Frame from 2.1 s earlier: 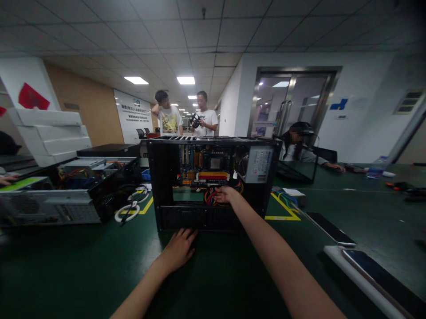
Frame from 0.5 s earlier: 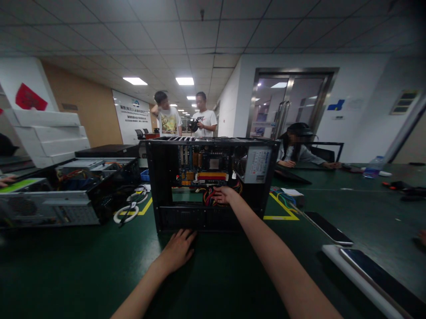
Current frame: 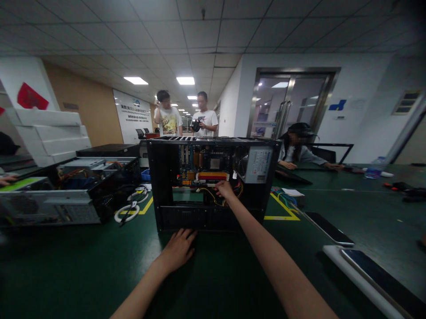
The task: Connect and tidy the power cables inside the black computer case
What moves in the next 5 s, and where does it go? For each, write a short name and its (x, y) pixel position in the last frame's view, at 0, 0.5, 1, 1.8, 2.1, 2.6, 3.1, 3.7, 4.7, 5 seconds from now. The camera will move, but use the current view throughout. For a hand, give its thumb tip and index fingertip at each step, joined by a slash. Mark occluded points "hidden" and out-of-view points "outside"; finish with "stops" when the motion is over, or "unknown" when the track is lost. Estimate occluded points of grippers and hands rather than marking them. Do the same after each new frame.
right hand: (216, 187)/(215, 186) (209, 208)/(209, 207) (211, 214)/(211, 214) (208, 207)/(208, 206) (207, 199)/(205, 199) (211, 189)/(213, 188) (215, 192)/(216, 189) stops

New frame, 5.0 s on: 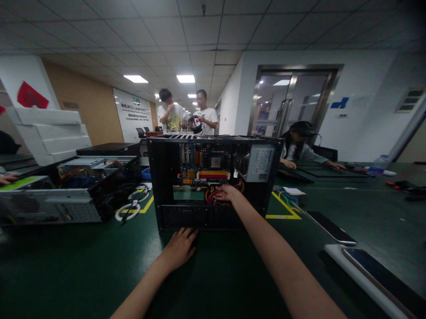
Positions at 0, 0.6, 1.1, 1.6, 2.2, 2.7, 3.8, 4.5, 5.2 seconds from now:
right hand: (216, 189)/(217, 187) (217, 188)/(215, 186) (211, 205)/(209, 206) (212, 211)/(210, 212) (212, 211)/(211, 212) (208, 202)/(209, 201) (216, 191)/(215, 191) (217, 189)/(216, 186) (216, 188)/(217, 184)

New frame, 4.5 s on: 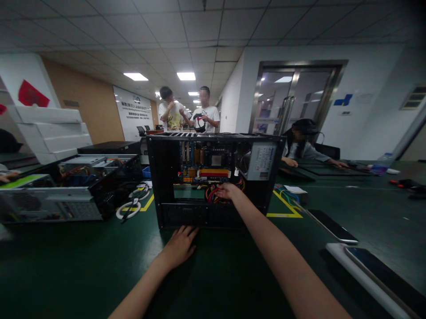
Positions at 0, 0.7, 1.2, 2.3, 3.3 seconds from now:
right hand: (218, 187)/(217, 185) (217, 186)/(217, 183) (217, 187)/(217, 185) (210, 198)/(207, 199) unknown

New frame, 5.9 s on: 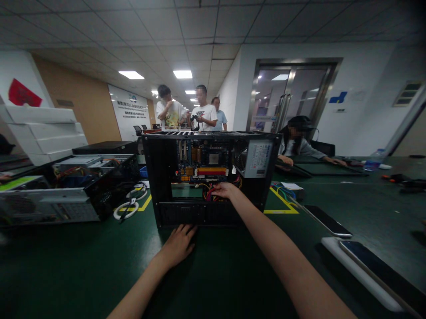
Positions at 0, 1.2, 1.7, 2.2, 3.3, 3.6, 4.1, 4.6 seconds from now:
right hand: (215, 188)/(213, 184) (214, 185)/(214, 184) (215, 184)/(216, 183) (208, 196)/(206, 196) (211, 208)/(210, 209) (212, 208)/(211, 209) (209, 203)/(208, 202) (209, 188)/(210, 187)

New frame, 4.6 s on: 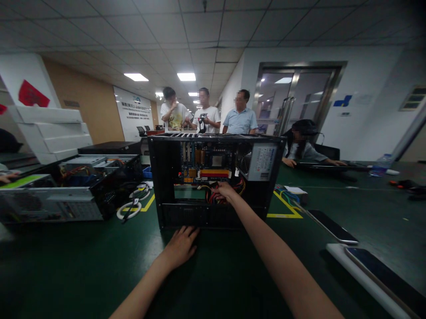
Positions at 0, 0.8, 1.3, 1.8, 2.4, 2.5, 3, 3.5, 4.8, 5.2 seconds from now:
right hand: (212, 189)/(213, 189) (218, 189)/(217, 188) (217, 187)/(217, 187) (217, 186)/(217, 185) (216, 186)/(217, 186) (215, 186)/(216, 187) (219, 184)/(218, 184) (210, 200)/(209, 201) (214, 208)/(213, 206) (210, 196)/(210, 198)

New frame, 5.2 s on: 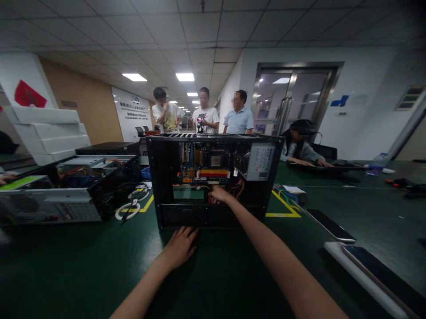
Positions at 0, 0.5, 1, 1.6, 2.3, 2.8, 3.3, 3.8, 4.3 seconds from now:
right hand: (209, 197)/(209, 198) (215, 188)/(215, 186) (216, 189)/(217, 186) (217, 187)/(217, 185) (216, 186)/(216, 185) (214, 186)/(214, 186) (214, 188)/(212, 189) (210, 203)/(210, 203) (213, 209)/(213, 210)

